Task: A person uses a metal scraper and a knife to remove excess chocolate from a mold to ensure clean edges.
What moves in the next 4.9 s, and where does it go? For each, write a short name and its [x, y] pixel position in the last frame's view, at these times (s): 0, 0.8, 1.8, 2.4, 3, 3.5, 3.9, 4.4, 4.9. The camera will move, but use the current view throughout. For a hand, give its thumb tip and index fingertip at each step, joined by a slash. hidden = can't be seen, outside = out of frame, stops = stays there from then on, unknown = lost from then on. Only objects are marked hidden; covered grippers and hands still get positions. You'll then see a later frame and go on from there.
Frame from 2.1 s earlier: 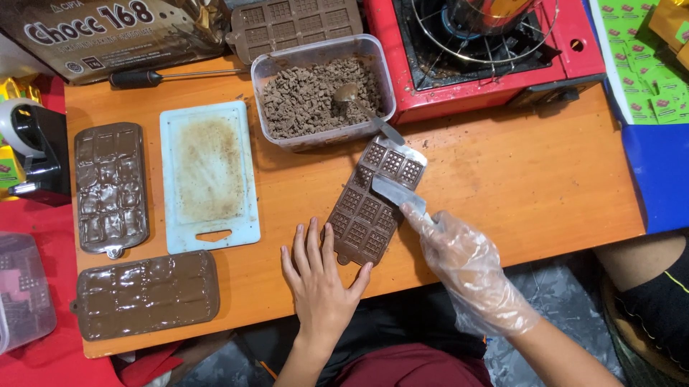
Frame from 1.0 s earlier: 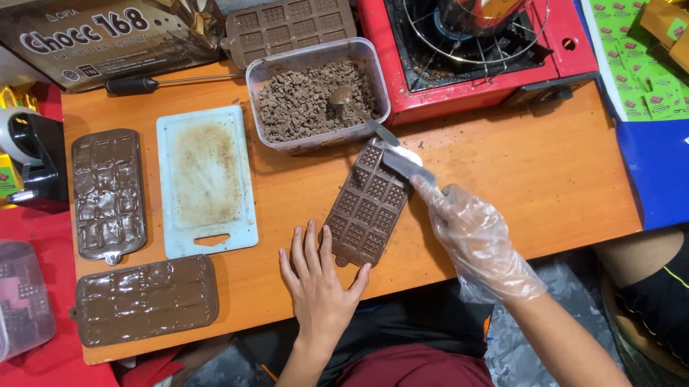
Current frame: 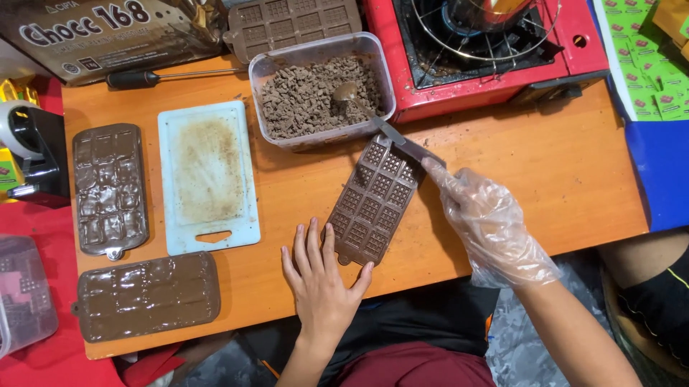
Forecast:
metal knife: [425, 156] [364, 240] [368, 230] [369, 225] [358, 233] [348, 225] [348, 228] [379, 237] [384, 234]
left hand: [369, 263]/[328, 227] [365, 260]/[319, 238] stops
right hand: [459, 186]/[428, 160] [404, 275]/[367, 251] [406, 257]/[367, 239] [405, 255]/[369, 234] [394, 261]/[357, 244] [377, 261]/[350, 237] [380, 256]/[347, 241] [417, 272]/[382, 247] [421, 268]/[384, 244]

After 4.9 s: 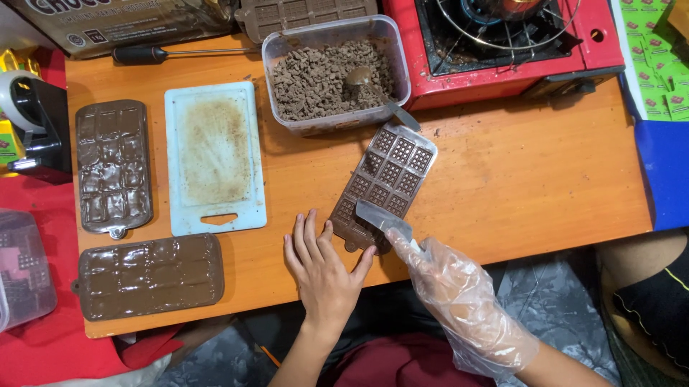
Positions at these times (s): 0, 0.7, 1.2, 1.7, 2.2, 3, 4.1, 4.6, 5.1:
metal knife: [392, 223] [394, 224] [396, 225] [397, 220] [397, 219] [401, 196] [411, 180] [415, 174] [423, 159]
right hand: [427, 257]/[392, 232] [431, 262]/[397, 232] [437, 258]/[398, 236] [435, 251]/[398, 229] [441, 253]/[399, 229] [448, 228]/[403, 204] [455, 215]/[413, 187] [450, 209]/[417, 179] [459, 197]/[424, 165]

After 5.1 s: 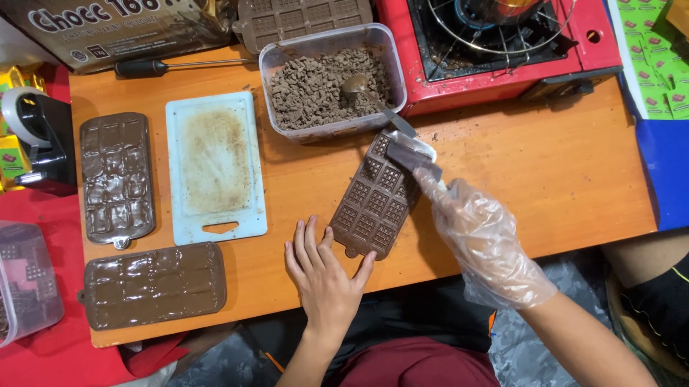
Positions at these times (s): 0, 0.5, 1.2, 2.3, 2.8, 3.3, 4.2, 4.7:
metal knife: [421, 163] [423, 164] [389, 195] [362, 212] [359, 208] [370, 186] [388, 167] [420, 153]
right hand: [459, 200]/[422, 169] [468, 201]/[426, 171] [421, 220]/[396, 196] [392, 244]/[363, 224] [403, 234]/[360, 217] [404, 220]/[372, 194] [419, 201]/[389, 173] [453, 191]/[435, 164]

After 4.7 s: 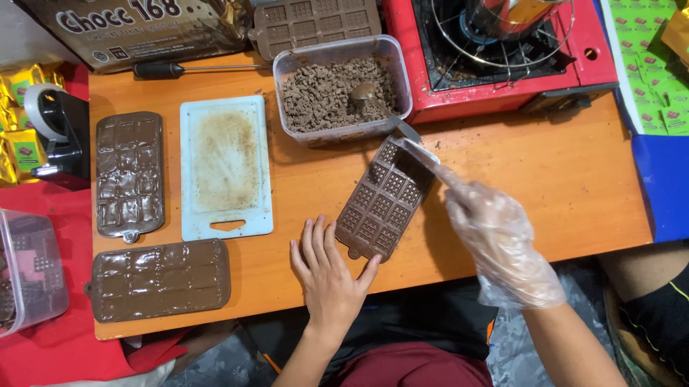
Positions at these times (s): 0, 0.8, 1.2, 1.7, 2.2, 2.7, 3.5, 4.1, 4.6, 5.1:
metal knife: [424, 158] [462, 188] [479, 156] [443, 187] [433, 166] [438, 170] [438, 181] [441, 191] stops
brown waffle-pattern silicone mold: [385, 198] [366, 206] [359, 206] [347, 200] stops
left hand: [380, 254]/[330, 224] [331, 260]/[315, 190] [310, 225]/[305, 212] [298, 190]/[292, 173] [375, 215]/[368, 176] [376, 216]/[368, 178] [376, 217]/[368, 179] [377, 217]/[369, 177] stops
right hand: [455, 196]/[438, 169] [481, 206]/[473, 190] [497, 199]/[488, 171] [472, 204]/[459, 187] [459, 171]/[444, 164] [461, 174]/[462, 174] [466, 179]/[449, 170] [471, 190]/[445, 179] [494, 186]/[467, 187] [476, 186]/[438, 173]

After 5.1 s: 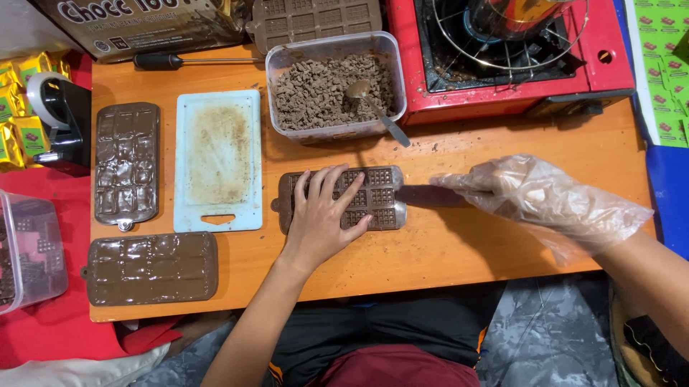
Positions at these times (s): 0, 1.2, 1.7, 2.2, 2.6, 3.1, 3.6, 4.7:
metal knife: [438, 197] [437, 208] [438, 220] [438, 211] [440, 210] [439, 212] [437, 214] [435, 186]
right hand: [474, 194]/[434, 177] [466, 206]/[436, 190] [467, 215]/[436, 202] [473, 206]/[437, 197] [470, 204]/[439, 188] [474, 206]/[437, 193] [470, 209]/[437, 199] [465, 182]/[436, 172]

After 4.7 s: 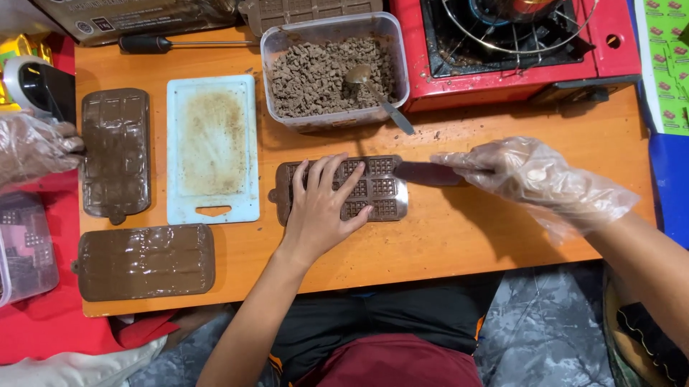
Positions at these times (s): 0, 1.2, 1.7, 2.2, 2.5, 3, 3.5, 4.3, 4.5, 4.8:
metal knife: [437, 174] [440, 176] [440, 182] [428, 169] [431, 175] [432, 172] [428, 171] [456, 115] [438, 72] [298, 120]
left hand: [370, 207]/[362, 165] [370, 208]/[363, 164] [368, 209]/[362, 167] [370, 208]/[361, 164] [372, 207]/[363, 163] [371, 207]/[364, 166] [371, 206]/[364, 167] [303, 193]/[278, 163] [282, 201]/[264, 184] [282, 207]/[271, 192]
right hand: [467, 170]/[438, 160] [472, 176]/[439, 159] [471, 181]/[444, 166] [479, 160]/[438, 169] [485, 185]/[438, 175] [474, 203]/[441, 177] [473, 208]/[435, 176] [496, 130]/[476, 117] [490, 104]/[459, 77] [351, 160]/[337, 140]

